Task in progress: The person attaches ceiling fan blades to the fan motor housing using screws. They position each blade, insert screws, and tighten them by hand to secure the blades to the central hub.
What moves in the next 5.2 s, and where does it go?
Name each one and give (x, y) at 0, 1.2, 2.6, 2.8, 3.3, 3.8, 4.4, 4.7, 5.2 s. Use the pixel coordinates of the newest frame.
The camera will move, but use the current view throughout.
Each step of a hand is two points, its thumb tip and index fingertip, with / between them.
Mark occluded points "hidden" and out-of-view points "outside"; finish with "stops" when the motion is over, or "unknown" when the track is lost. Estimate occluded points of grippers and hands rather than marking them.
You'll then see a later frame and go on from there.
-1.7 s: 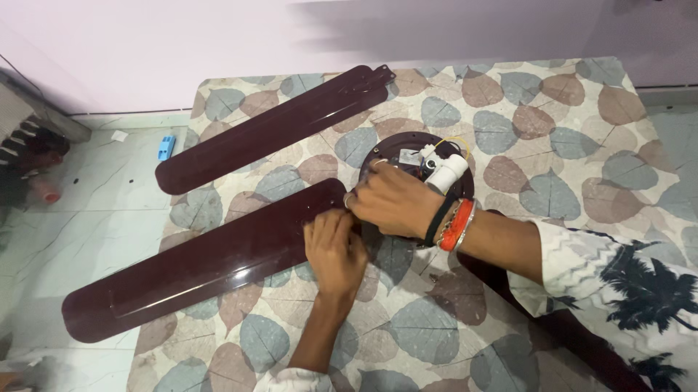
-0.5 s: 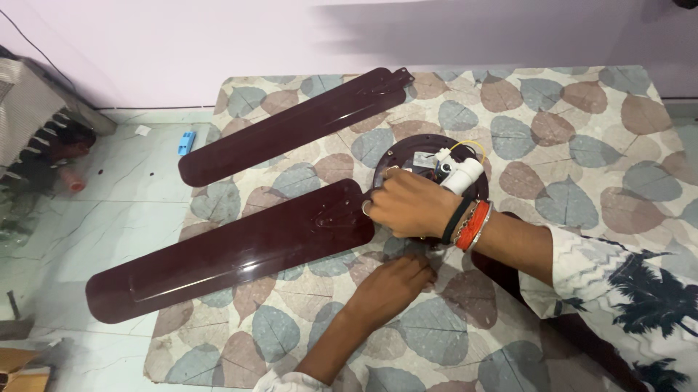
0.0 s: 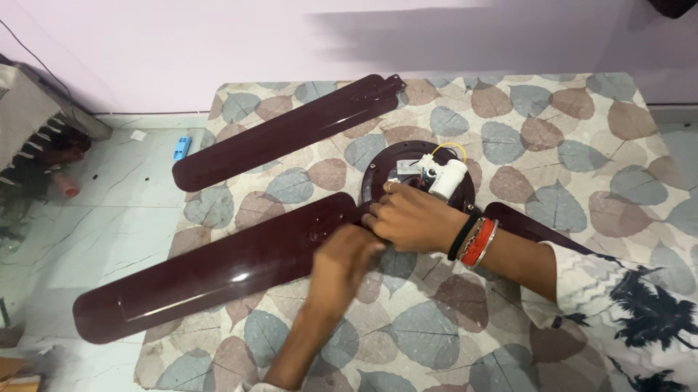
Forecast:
maroon fan blade: (216, 270) (217, 274) (238, 320) (238, 320) (238, 321) (243, 313) (238, 318) (237, 321) (244, 317)
left hand: (377, 249)/(374, 245) (359, 211)/(369, 198) (378, 241)/(363, 206) (379, 239)/(365, 206) (361, 213)/(365, 205) (357, 210)/(360, 203) (346, 205)/(345, 200) (349, 206)/(348, 198) (327, 195)/(324, 191)
right hand: (377, 238)/(371, 216) (394, 193)/(382, 188) (391, 194)/(383, 183) (392, 197)/(383, 183) (391, 199)/(381, 184) (391, 195)/(382, 183) (384, 209)/(364, 191) (369, 219)/(365, 209) (356, 212)/(356, 209)

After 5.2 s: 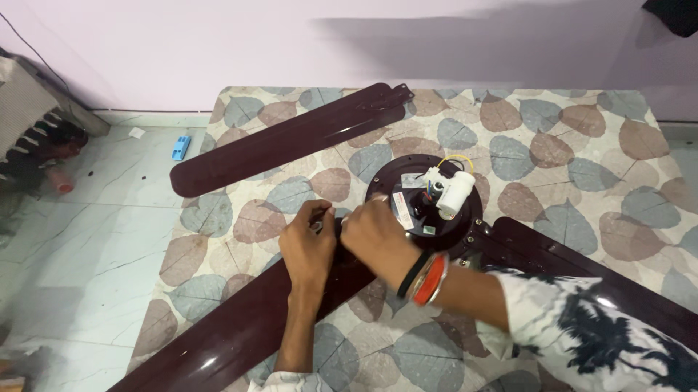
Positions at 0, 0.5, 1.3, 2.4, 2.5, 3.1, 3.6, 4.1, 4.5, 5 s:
maroon fan blade: (238, 333) (235, 330) (237, 336) (240, 325) (238, 327) (236, 339) (229, 342) (230, 346) (243, 324) (258, 311)
small metal screw: hidden hidden hidden (355, 225) (354, 225) (347, 221) (342, 218) hidden hidden hidden
left hand: (329, 208)/(326, 204) (341, 215)/(338, 210) (336, 222)/(335, 214) (351, 220)/(354, 212) (348, 219)/(350, 210) (342, 213)/(343, 206) (343, 216)/(348, 205) (345, 210)/(346, 203) (344, 215)/(345, 208) (356, 218)/(357, 210)
right hand: (357, 226)/(358, 223) (376, 236)/(364, 221) (370, 240)/(347, 215) (383, 218)/(361, 206) (376, 225)/(363, 210) (381, 227)/(361, 215) (369, 235)/(349, 217) (378, 231)/(362, 219) (379, 228)/(362, 215) (396, 209)/(372, 191)

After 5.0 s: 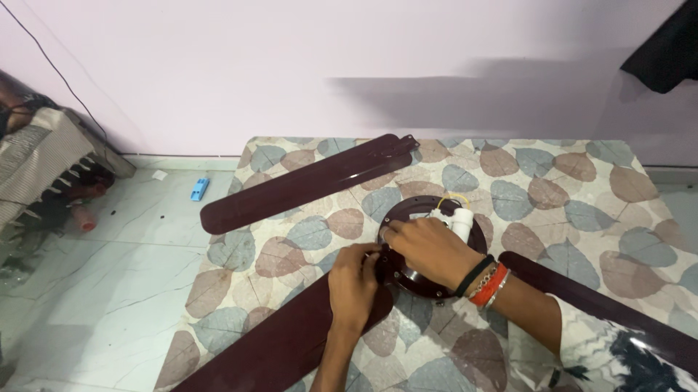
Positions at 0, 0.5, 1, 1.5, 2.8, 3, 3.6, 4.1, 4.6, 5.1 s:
maroon fan blade: (281, 344) (281, 344) (279, 345) (282, 345) (268, 355) (262, 362) (250, 365) (261, 356) (265, 355) (270, 352)
left hand: (374, 254)/(375, 247) (372, 259)/(379, 255) (377, 262)/(385, 253) (377, 262)/(384, 251) (383, 262)/(384, 254) (382, 262)/(382, 255) (382, 260)/(378, 250) (380, 261)/(376, 242) (382, 264)/(378, 239) (380, 264)/(375, 226)
right hand: (412, 246)/(389, 228) (409, 253)/(389, 233) (409, 251)/(391, 235) (410, 252)/(392, 235) (407, 251)/(389, 233) (400, 249)/(395, 244) (402, 257)/(388, 245) (403, 251)/(386, 239) (400, 254)/(388, 244) (402, 260)/(378, 241)

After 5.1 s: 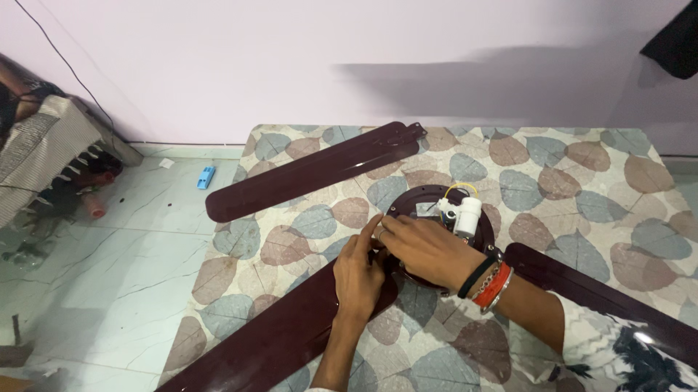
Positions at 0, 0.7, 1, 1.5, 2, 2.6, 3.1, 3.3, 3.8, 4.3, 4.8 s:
maroon fan blade: (273, 338) (273, 335) (273, 336) (273, 335) (277, 332) (279, 332) (279, 334) (280, 333) (293, 320) (290, 326) (285, 332)
right hand: (405, 248)/(382, 229) (399, 248)/(391, 233) (401, 245)/(390, 226) (403, 244)/(396, 230) (401, 247)/(389, 232) (397, 249)/(389, 234) (397, 246)/(392, 232) (399, 246)/(395, 237) (406, 248)/(393, 234) (401, 246)/(401, 240) (408, 252)/(392, 238)

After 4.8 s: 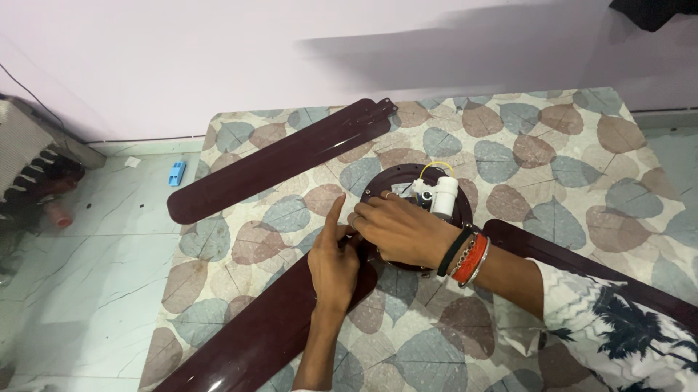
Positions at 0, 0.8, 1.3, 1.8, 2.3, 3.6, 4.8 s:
maroon fan blade: (260, 332) (251, 340) (247, 342) stops
left hand: (351, 242)/(341, 196) (359, 239)/(345, 194) (355, 238)/(342, 194) (362, 239)/(348, 195) (349, 242)/(343, 193) (347, 224)/(325, 194) (325, 227)/(311, 195)
right hand: (380, 235)/(363, 223) (359, 232)/(369, 224) (368, 234)/(362, 223) (377, 235)/(368, 223) (365, 237)/(368, 225) (373, 236)/(372, 230) (369, 228)/(380, 227)

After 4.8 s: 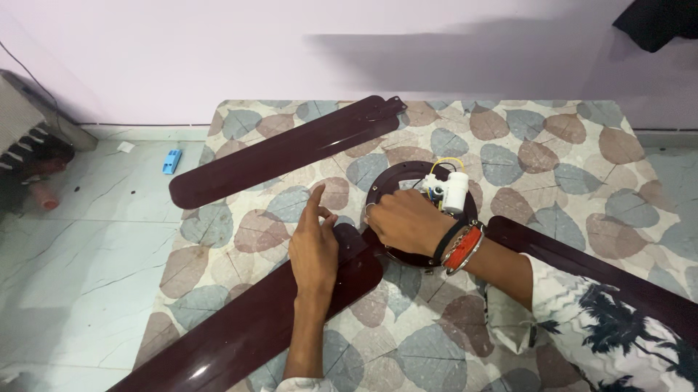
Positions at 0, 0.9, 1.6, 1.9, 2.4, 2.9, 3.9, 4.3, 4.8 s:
maroon fan blade: (242, 329) (225, 334) (233, 328) (232, 330) (230, 337) (219, 345) (233, 348) (235, 342) (238, 337)
left hand: (331, 219)/(319, 185) (362, 208)/(348, 179) (360, 215)/(351, 184) (363, 223)/(360, 191) (362, 218)/(355, 189) (357, 216)/(348, 189) (348, 228)/(350, 211) (360, 232)/(360, 208) (359, 236)/(370, 193)
right hand: (374, 223)/(385, 223) (379, 235)/(382, 231) (383, 222)/(386, 217) (367, 222)/(377, 215) (389, 226)/(377, 220) (385, 242)/(368, 225) (388, 234)/(377, 231) (403, 228)/(380, 213) (397, 231)/(377, 210)

